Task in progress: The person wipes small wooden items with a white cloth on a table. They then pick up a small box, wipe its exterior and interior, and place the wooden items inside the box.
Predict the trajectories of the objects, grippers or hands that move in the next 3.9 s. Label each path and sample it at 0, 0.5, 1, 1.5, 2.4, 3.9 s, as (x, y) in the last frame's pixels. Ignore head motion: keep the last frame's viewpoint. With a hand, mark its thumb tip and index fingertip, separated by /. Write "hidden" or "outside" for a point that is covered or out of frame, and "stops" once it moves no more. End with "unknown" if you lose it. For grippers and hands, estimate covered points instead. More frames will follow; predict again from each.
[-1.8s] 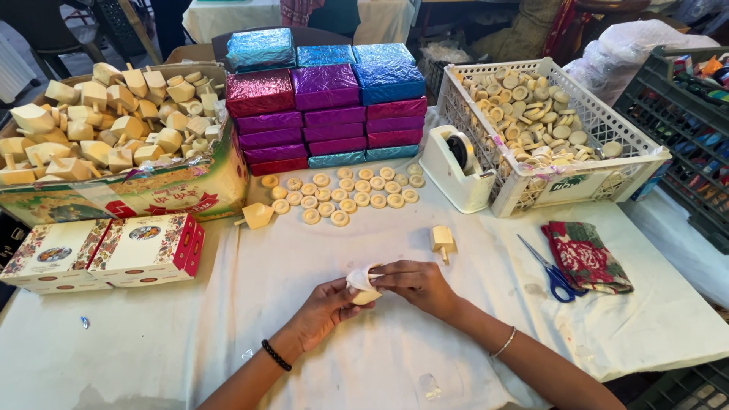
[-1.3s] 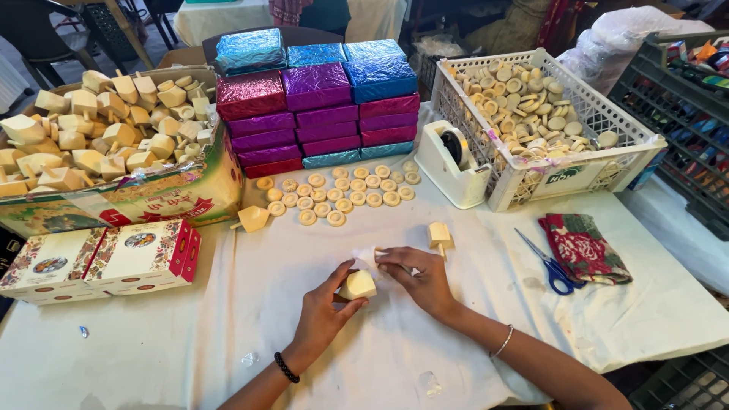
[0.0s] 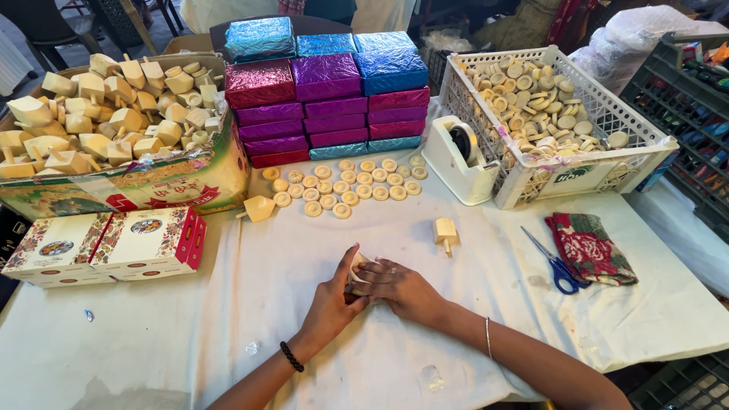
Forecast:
white cloth: (360, 265) (359, 271) (360, 280) (374, 262) (372, 260) (403, 231)
left hand: (369, 300)/(354, 244) (369, 301)/(355, 244) (366, 302)/(355, 245) (374, 301)/(354, 244) (373, 300)/(354, 244) (400, 349)/(400, 307)
right hand: (373, 301)/(352, 284) (373, 300)/(352, 288) (382, 300)/(359, 295) (379, 277)/(366, 266) (376, 278)/(365, 266) (400, 245)/(397, 225)

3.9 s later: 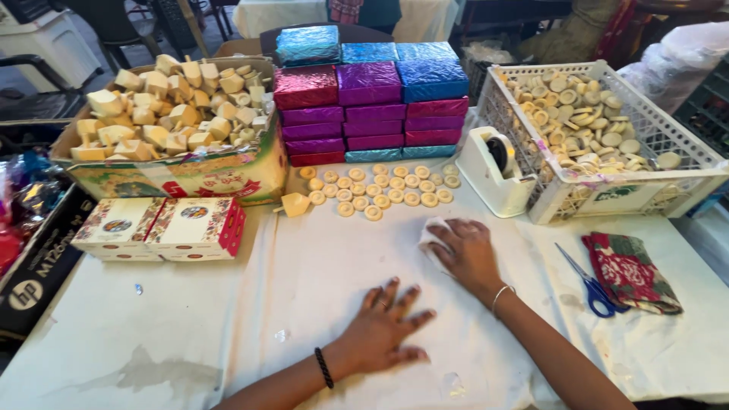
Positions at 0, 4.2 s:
left hand: (425, 351)/(427, 310) (197, 373)/(171, 359)

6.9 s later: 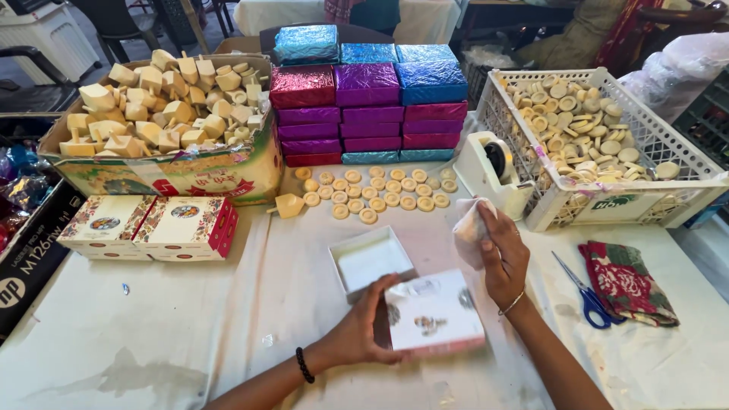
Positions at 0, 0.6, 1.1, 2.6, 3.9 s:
white cloth: (469, 231) (406, 267) (403, 274) (366, 290) (421, 250)
pink and white printed box lid: (433, 312) (404, 299) (400, 302) (399, 273) (405, 283)
white box base tray: (371, 261) (371, 261) (319, 246) (298, 261) (298, 261)
left hand: (402, 359)/(392, 274) (396, 340)/(384, 263) (335, 275)/(335, 265) (384, 321)/(349, 244) (391, 326)/(372, 256)
right hand: (487, 238)/(482, 205) (404, 298)/(411, 249) (416, 337)/(408, 256) (377, 320)/(363, 277) (424, 263)/(415, 251)

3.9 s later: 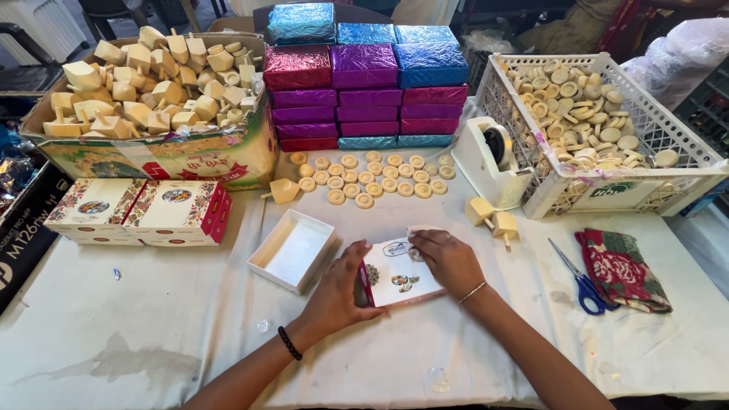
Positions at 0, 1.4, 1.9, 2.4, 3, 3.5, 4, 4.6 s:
white cloth: (418, 239) (422, 239) (431, 216) (432, 236) (437, 231) (430, 238) (396, 271) (401, 247)
pink and white printed box lid: (401, 272) (407, 281) (403, 262) (391, 245) (393, 243) (389, 243) (383, 232) (351, 242)
left hand: (386, 315)/(367, 245) (379, 300)/(407, 321) (376, 294)/(400, 294) (367, 284)/(385, 279) (366, 285)/(386, 286) (368, 285)/(386, 287) (378, 293)/(380, 281) (365, 270)/(360, 246)
right hand: (420, 252)/(411, 240) (432, 259)/(411, 249) (446, 236)/(439, 220) (439, 238)/(435, 222) (438, 234)/(433, 223) (435, 240)/(426, 234) (400, 272)/(394, 267) (410, 265)/(406, 252)

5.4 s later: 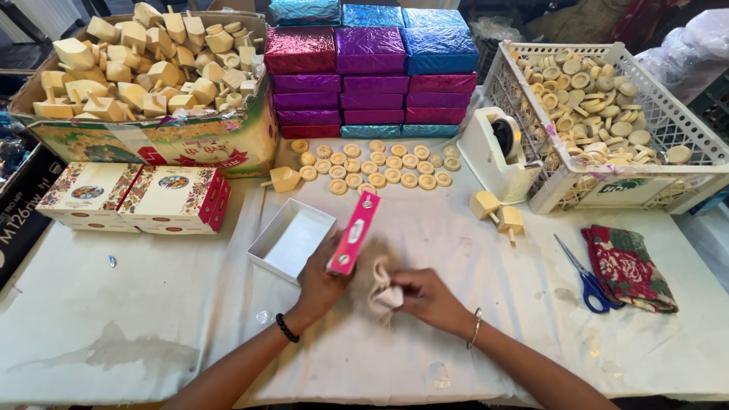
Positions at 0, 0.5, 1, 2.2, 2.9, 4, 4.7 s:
white cloth: (384, 293) (393, 253) (439, 225) (387, 274) (379, 299) (380, 285) (406, 288)
pink and white printed box lid: (354, 232) (378, 241) (387, 262) (390, 260) (395, 263) (390, 270) (393, 273)
left hand: (357, 263)/(355, 246) (355, 280)/(374, 250) (376, 299)/(372, 250) (384, 308)/(363, 232) (380, 314)/(366, 236) (385, 321)/(368, 238) (385, 316)/(372, 239)
right hand: (390, 304)/(379, 286) (412, 284)/(389, 269) (455, 232)/(444, 212) (398, 285)/(388, 259) (385, 299)/(364, 294) (383, 286)/(372, 270) (410, 285)/(428, 294)

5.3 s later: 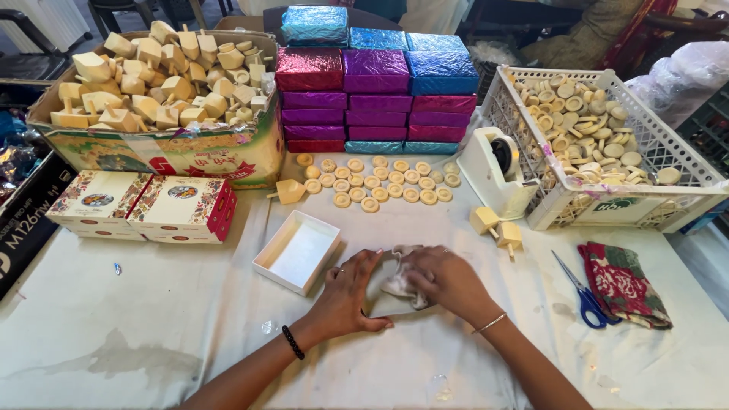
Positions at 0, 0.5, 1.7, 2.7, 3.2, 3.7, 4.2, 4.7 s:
white cloth: (402, 284) (375, 296) (406, 272) (410, 273) (415, 310) (435, 263) (463, 186) (436, 202)
pink and white printed box lid: (391, 285) (399, 275) (396, 284) (396, 281) (399, 285) (421, 241) (461, 149) (425, 184)
left hand: (389, 329)/(378, 251) (388, 329)/(377, 250) (389, 330)/(377, 251) (387, 328)/(377, 250) (384, 327)/(382, 257) (378, 309)/(367, 246) (338, 272)/(321, 238) (317, 276)/(319, 254)
right hand: (408, 277)/(404, 261) (380, 312)/(369, 282) (416, 291)/(410, 274) (422, 323)/(412, 281) (437, 318)/(427, 318) (459, 283)/(445, 271) (475, 202)/(470, 186) (443, 215)/(443, 201)

